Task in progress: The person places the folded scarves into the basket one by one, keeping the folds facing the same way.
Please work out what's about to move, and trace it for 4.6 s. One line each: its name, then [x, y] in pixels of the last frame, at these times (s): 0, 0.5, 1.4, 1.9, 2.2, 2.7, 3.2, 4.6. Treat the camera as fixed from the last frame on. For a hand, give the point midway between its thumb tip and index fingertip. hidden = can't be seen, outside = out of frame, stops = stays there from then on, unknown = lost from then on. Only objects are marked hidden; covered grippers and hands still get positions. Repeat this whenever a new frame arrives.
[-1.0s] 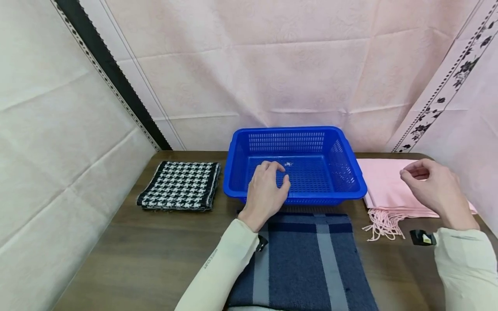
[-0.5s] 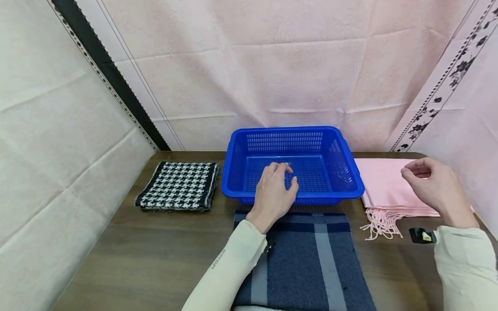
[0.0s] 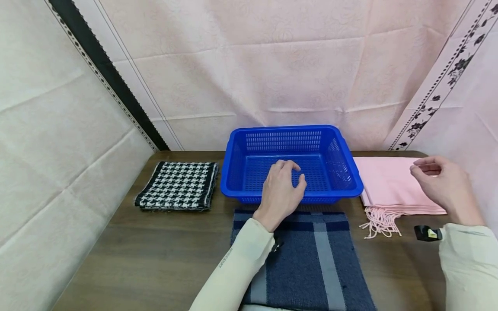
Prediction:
left hand: [301, 172] [309, 172] [322, 171] [333, 172] [333, 171] [340, 167] [349, 167] [368, 169]
right hand: [409, 165] [416, 166] [426, 165] [432, 164] [434, 164] [438, 163] [442, 164] [448, 167]

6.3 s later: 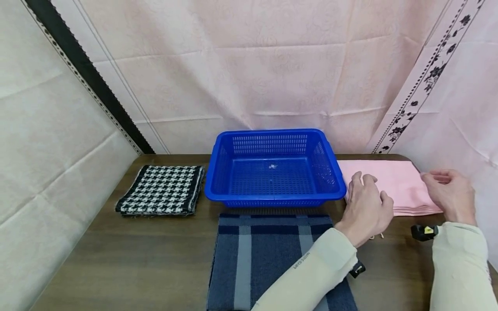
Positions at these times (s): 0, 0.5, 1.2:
left hand: [379, 187] [375, 188] [367, 193]

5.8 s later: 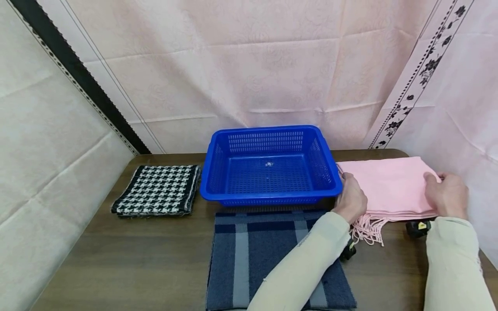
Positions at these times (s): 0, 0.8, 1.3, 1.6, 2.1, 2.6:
pink fringed folded scarf: [391, 187] [395, 181] [399, 178] [402, 176] [403, 174] [406, 170]
left hand: [352, 184] [359, 178] [365, 175] [365, 175] [365, 171] [364, 166]
right hand: [433, 175] [438, 168] [445, 164] [446, 161] [450, 158] [453, 152]

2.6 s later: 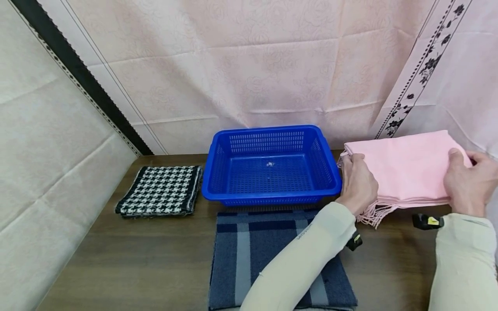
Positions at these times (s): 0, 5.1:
pink fringed folded scarf: [406, 168] [350, 141]
left hand: [365, 165] [305, 133]
right hand: [454, 151] [393, 122]

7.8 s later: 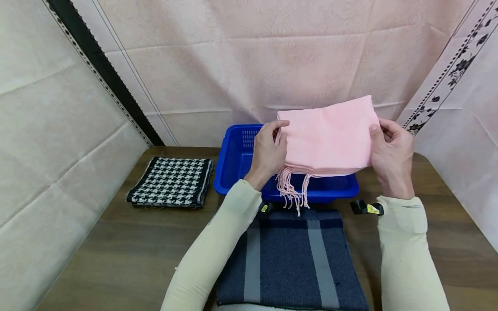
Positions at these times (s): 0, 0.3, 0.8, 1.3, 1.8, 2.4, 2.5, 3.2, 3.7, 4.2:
pink fringed folded scarf: [328, 137] [321, 136] [309, 137] [300, 139] [295, 141] [291, 147] [290, 148] [286, 151] stops
left hand: [285, 128] [279, 127] [268, 127] [260, 131] [256, 133] [251, 139] [250, 140] [247, 142] stops
right hand: [370, 120] [361, 120] [348, 122] [339, 125] [333, 128] [329, 135] [328, 136] [324, 140] stops

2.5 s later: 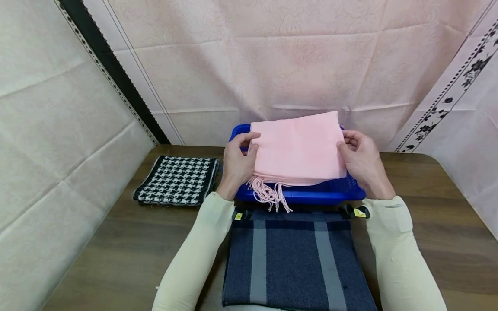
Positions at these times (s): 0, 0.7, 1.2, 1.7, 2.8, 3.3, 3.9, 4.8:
pink fringed folded scarf: [297, 149] [294, 151] [294, 153] [295, 155] [295, 159] [293, 160] stops
left hand: [257, 140] [254, 142] [256, 143] [257, 144] [257, 149] stops
right hand: [337, 137] [332, 141] [332, 142] [332, 143] [330, 146] [328, 148] [326, 150] [324, 152]

